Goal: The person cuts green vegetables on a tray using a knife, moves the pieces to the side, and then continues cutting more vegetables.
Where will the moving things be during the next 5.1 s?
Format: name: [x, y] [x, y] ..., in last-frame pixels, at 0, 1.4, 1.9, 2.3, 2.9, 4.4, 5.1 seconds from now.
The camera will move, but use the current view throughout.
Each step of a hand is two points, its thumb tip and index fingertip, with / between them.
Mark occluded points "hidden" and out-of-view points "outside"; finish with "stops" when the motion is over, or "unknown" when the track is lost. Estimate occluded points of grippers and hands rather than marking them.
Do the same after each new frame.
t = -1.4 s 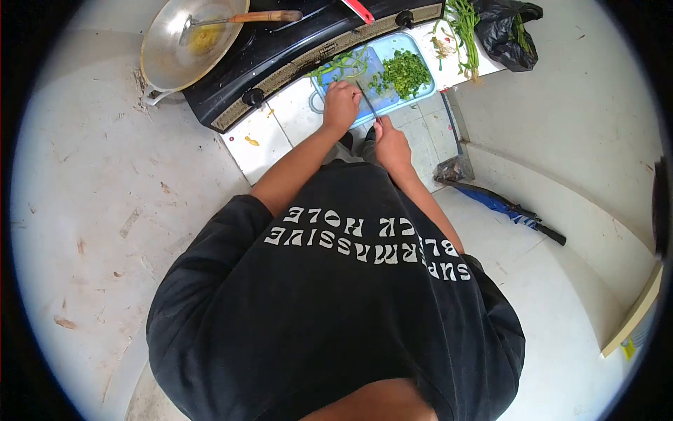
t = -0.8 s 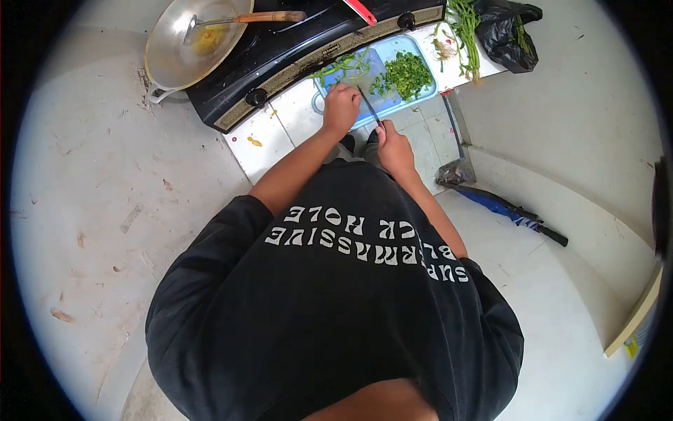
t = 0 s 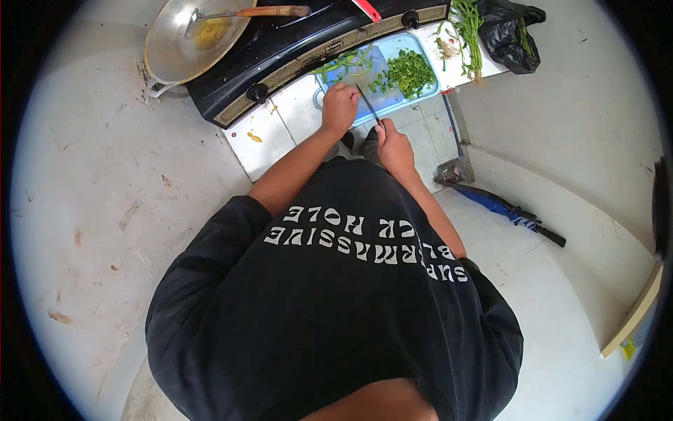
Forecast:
dark-bladed kitchen knife: [370, 106] [378, 109] [394, 94] [398, 90] [420, 78] [426, 69] [430, 65]
long green vegetable stalk: [333, 67] [333, 67] [333, 67] [333, 67] [333, 67] [337, 44] [357, 97]
small batch of chopped greens: [380, 82] [381, 83] [397, 77] [400, 78] hidden hidden hidden
left hand: [357, 96]/[356, 93] [355, 101]/[345, 96] [347, 103]/[341, 95] [347, 105]/[343, 96] [343, 89]/[337, 82] [357, 65]/[355, 67] [361, 101]/[357, 95]
right hand: [379, 127]/[382, 126] [385, 130]/[388, 129] [397, 115]/[399, 111] [402, 110]/[404, 106] [427, 97]/[428, 94] [437, 87]/[434, 81] [439, 83]/[438, 80]

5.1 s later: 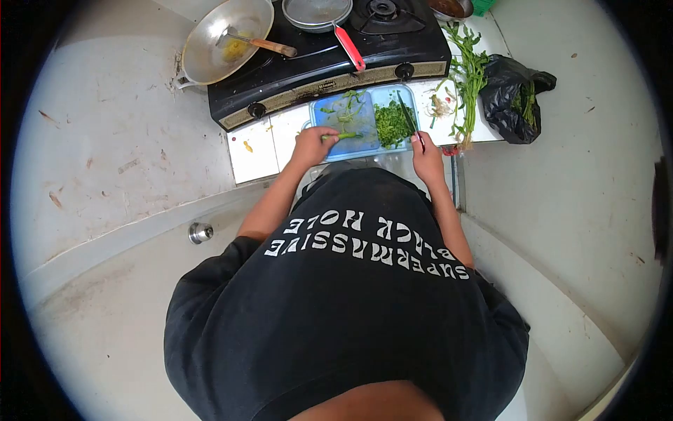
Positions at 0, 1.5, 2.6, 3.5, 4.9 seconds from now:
dark-bladed kitchen knife: [410, 119] [367, 148] [365, 145] [361, 141] [356, 149]
left hand: [335, 139]/[335, 134] [350, 140]/[353, 136] [350, 136]/[351, 137] stops
right hand: [413, 137]/[416, 135] [367, 168]/[372, 167] [361, 165]/[366, 168] [358, 161]/[365, 163] [354, 169]/[360, 172]

